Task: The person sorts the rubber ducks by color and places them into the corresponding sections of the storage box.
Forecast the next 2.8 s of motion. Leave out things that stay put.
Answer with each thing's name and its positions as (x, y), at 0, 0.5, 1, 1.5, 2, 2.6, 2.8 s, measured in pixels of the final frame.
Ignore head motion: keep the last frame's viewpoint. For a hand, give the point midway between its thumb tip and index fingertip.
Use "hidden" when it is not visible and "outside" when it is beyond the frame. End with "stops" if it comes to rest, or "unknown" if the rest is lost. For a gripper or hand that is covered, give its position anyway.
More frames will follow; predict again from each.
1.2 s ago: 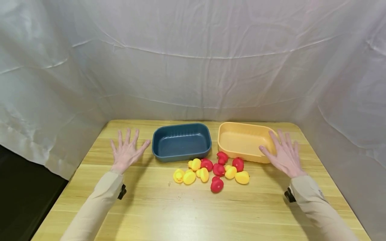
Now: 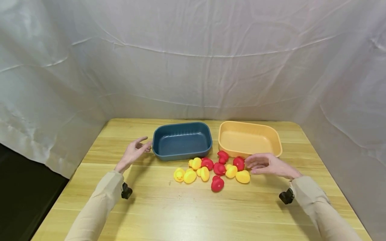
yellow rubber duck: (243, 177) (243, 177) (243, 177) (244, 176) (241, 168) (230, 152) (224, 146)
right hand: (249, 167) (248, 173) (246, 175) (247, 175) (244, 167) (233, 152) (227, 147)

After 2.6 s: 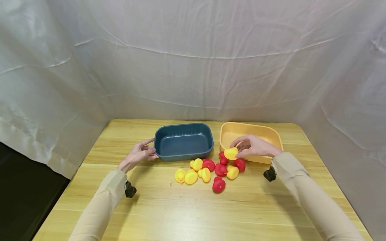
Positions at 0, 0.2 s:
yellow rubber duck: (232, 153) (225, 147)
right hand: (234, 153) (228, 148)

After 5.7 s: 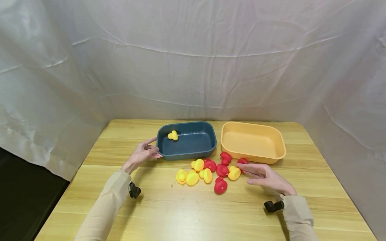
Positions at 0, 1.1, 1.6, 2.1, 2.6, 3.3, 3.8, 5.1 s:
yellow rubber duck: (235, 173) (234, 179) (233, 183) (233, 184) (235, 182) (235, 172) (230, 158) (198, 141)
right hand: (245, 173) (240, 177) (237, 180) (237, 182) (239, 181) (239, 172) (233, 158) (200, 140)

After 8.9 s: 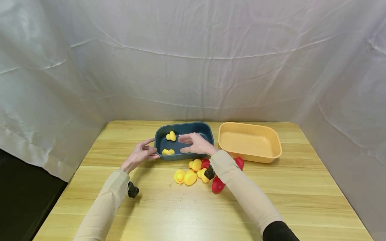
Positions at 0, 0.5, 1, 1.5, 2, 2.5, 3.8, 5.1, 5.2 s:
right hand: (180, 145) (188, 147) (199, 155) (204, 165) (205, 169) (204, 172) (201, 178) stops

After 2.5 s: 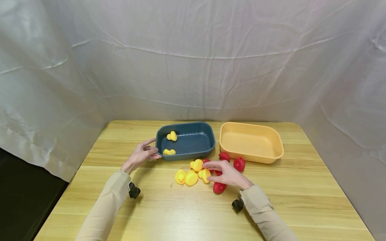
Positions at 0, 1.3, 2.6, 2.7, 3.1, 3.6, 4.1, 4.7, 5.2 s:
yellow rubber duck: (205, 175) (205, 178) (206, 176) (206, 176) (206, 173) (206, 167) (204, 160) (202, 150) (198, 143)
right hand: (205, 173) (202, 179) (202, 178) (202, 177) (203, 174) (203, 169) (201, 162) (199, 152) (195, 144)

